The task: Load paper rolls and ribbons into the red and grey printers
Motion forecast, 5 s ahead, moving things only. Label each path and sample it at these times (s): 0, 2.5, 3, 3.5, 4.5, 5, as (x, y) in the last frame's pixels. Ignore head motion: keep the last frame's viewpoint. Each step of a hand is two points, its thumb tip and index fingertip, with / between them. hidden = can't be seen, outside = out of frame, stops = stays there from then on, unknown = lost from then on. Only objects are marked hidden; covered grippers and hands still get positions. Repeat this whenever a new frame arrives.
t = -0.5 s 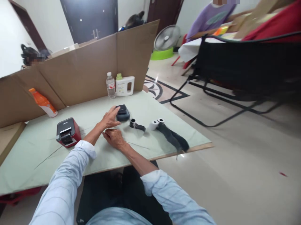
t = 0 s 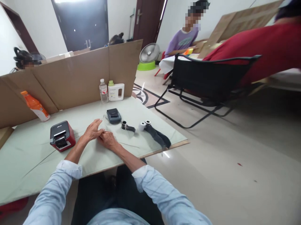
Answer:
red and black label printer: (62, 136) (62, 136) (63, 136) (86, 131) stops
left hand: (103, 130)/(103, 121) (40, 140)/(41, 128) (66, 148)/(60, 138) unknown
right hand: (98, 136)/(98, 137) (98, 139)/(99, 140) (69, 145)/(69, 133) (92, 140)/(91, 128) (95, 141)/(95, 128) (95, 141)/(95, 128)

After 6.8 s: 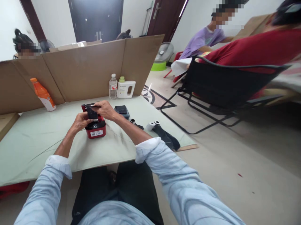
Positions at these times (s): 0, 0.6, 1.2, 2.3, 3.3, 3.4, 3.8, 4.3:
black ribbon roll with white core: (92, 115) (101, 119) (144, 116) (157, 116) (154, 124) stops
white roll with black strip: (150, 126) (150, 126) (150, 126) hidden (143, 114) (133, 113) (107, 124) (95, 124)
right hand: (92, 108)/(93, 112) (116, 115)/(116, 119) (165, 139)/(162, 143) (176, 138)/(173, 137) (155, 139)/(152, 127) (156, 134)/(144, 127) (117, 138)/(119, 124) (102, 128)/(95, 126)

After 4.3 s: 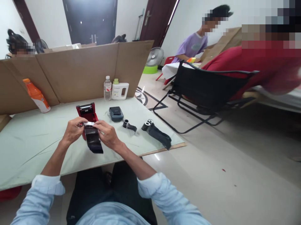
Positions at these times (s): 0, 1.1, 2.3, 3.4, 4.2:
red and black label printer: (87, 114) (87, 114) (87, 114) (89, 124) (90, 125)
left hand: (85, 125)/(89, 124) (86, 123)/(89, 122) (86, 124)/(88, 124) (85, 134)/(85, 122) (86, 135)/(84, 122)
right hand: (97, 130)/(90, 128) (95, 121)/(90, 121) (91, 123)/(86, 121) (94, 135)/(87, 132) (97, 133)/(96, 119)

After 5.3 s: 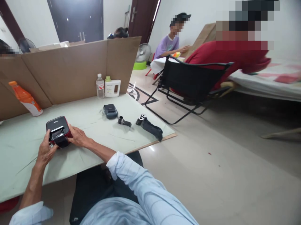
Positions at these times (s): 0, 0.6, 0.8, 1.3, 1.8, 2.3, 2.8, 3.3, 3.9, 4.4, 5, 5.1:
small grey printer: (111, 111) (111, 111) (110, 109) (106, 109) (94, 122) (93, 122) (94, 119) stops
black ribbon roll with white core: (140, 120) (140, 120) (140, 120) (140, 120) (140, 120) (140, 120) (140, 120) (135, 120) (129, 121) (128, 124) hidden hidden
roll with long black strip: (143, 117) (143, 117) (143, 117) (143, 117) (143, 117) (143, 117) (143, 117) (139, 118) (133, 119) (134, 119) stops
left hand: (59, 141)/(50, 129) (83, 130)/(86, 119) (102, 121)/(101, 112) (107, 120)/(103, 109) (86, 130)/(82, 120) (85, 131)/(82, 121) (87, 131)/(84, 121) (87, 130)/(84, 121) (87, 131)/(84, 122) (86, 129)/(84, 118) (130, 126)/(129, 125) (129, 125)/(129, 124)
right hand: (65, 139)/(66, 123) (96, 123)/(95, 116) (109, 109)/(111, 106) (106, 110)/(109, 109) (94, 128)/(96, 119) (95, 131)/(96, 119) (119, 119)/(119, 116) (126, 117)/(130, 108) (133, 122)/(133, 116) (138, 124)/(133, 116) (134, 124)/(133, 116) (133, 124)/(134, 116)

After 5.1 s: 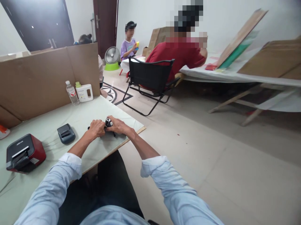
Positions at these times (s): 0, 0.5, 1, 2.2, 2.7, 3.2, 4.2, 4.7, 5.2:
small grey printer: (66, 134) (66, 134) (66, 134) (66, 134) (66, 134) (66, 134) (66, 134) (67, 136) (67, 140)
black ribbon roll with white core: hidden hidden (103, 123) (101, 124) (97, 127) (96, 130) (94, 136) stops
roll with long black strip: (108, 122) (108, 122) (107, 122) (106, 122) (102, 126) (101, 129) (98, 133) stops
left hand: (103, 131)/(104, 130) (101, 124)/(104, 127) (98, 126)/(102, 125) (99, 127)/(102, 122) (97, 129)/(100, 124) (95, 132)/(98, 124) (81, 138)/(83, 123) (66, 140)/(57, 132) unknown
right hand: (107, 130)/(106, 121) (104, 130)/(105, 119) (103, 129)/(104, 118) (104, 130)/(104, 119) (104, 131)/(99, 124) (102, 135)/(101, 127) (102, 137)/(101, 128) (70, 148)/(72, 133) (70, 150)/(70, 136)

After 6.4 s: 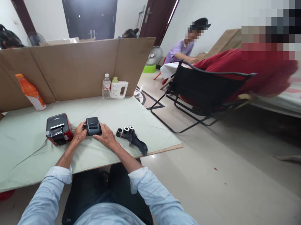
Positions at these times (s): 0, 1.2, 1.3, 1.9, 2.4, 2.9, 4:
left hand: (86, 130)/(88, 120) (82, 132)/(85, 121) (82, 133)/(85, 122) (74, 149)/(77, 141) (83, 122)/(82, 116) (84, 122)/(84, 119) (84, 127)/(86, 120)
right hand: (94, 135)/(97, 122) (90, 135)/(94, 119) (90, 135)/(94, 118) (89, 137)/(95, 118) (89, 136)/(93, 117) (89, 136)/(94, 118) (91, 137)/(96, 119)

